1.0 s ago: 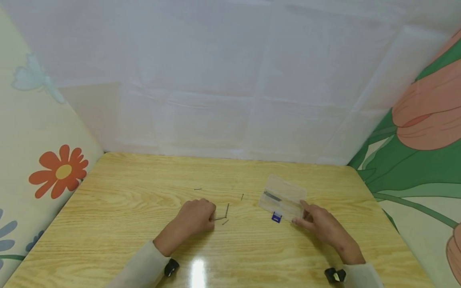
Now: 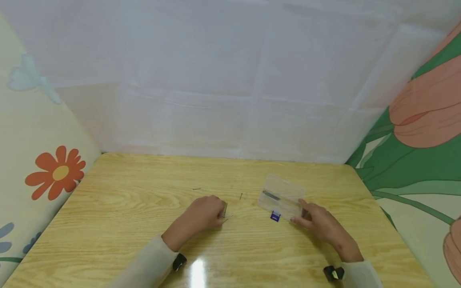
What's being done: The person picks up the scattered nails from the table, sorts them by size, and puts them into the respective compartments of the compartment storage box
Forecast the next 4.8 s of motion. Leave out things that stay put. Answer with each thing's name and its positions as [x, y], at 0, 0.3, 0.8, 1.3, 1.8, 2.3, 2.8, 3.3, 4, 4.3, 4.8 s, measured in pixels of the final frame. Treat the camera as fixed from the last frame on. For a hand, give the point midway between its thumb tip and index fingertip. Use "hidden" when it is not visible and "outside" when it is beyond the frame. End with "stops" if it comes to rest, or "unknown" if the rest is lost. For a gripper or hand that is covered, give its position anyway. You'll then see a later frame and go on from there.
long dark nail: [226, 217] [236, 211] [256, 204] [267, 199] [268, 205] stops
left hand: [208, 214] [217, 211] [237, 202] [249, 198] [255, 198] [259, 194] [260, 189] [259, 189] [262, 188] stops

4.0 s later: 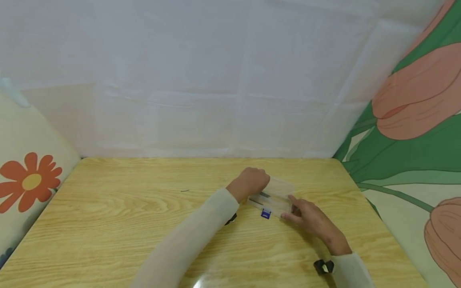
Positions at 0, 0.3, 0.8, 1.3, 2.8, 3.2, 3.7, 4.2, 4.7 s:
left hand: [253, 186] [254, 186] [256, 184] [256, 185] [251, 189] [251, 190] [251, 187] [249, 192] [246, 198]

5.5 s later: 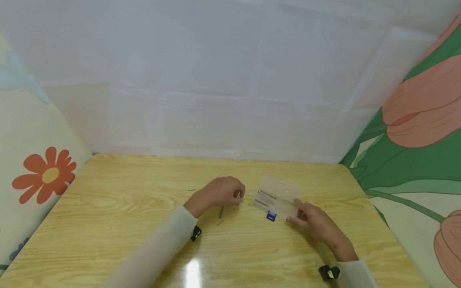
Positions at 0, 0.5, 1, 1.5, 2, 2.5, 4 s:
long dark nail: [221, 211] [221, 211] [221, 209] [222, 207] [222, 205] [224, 208] [245, 203]
left hand: [233, 200] [217, 209] [214, 215] [211, 218] [206, 212] [204, 213] [225, 204]

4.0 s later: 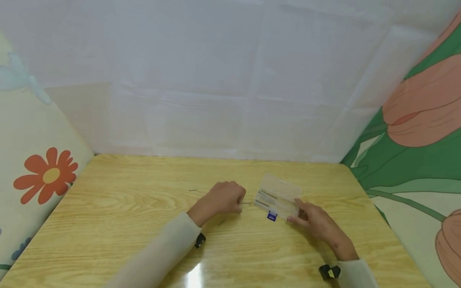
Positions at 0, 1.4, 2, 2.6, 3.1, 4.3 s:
long dark nail: [246, 203] [264, 205] stops
left hand: [226, 204] [252, 197] [227, 196] [190, 190] [181, 191] [180, 194]

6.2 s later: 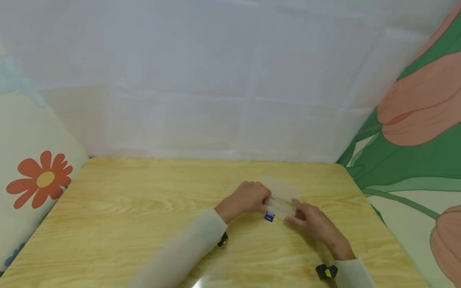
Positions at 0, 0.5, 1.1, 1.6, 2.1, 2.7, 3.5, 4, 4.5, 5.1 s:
left hand: [255, 206] [265, 206] [270, 206] [263, 208] [240, 208] [213, 221] [203, 223] [202, 223] [205, 222] [219, 217]

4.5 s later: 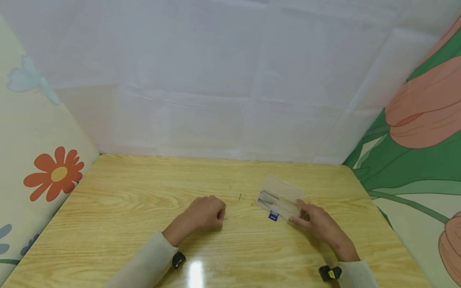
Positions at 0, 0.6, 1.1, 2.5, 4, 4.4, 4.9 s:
left hand: [209, 220] [224, 215] [241, 211] [273, 207] [236, 197] [231, 195] [230, 197]

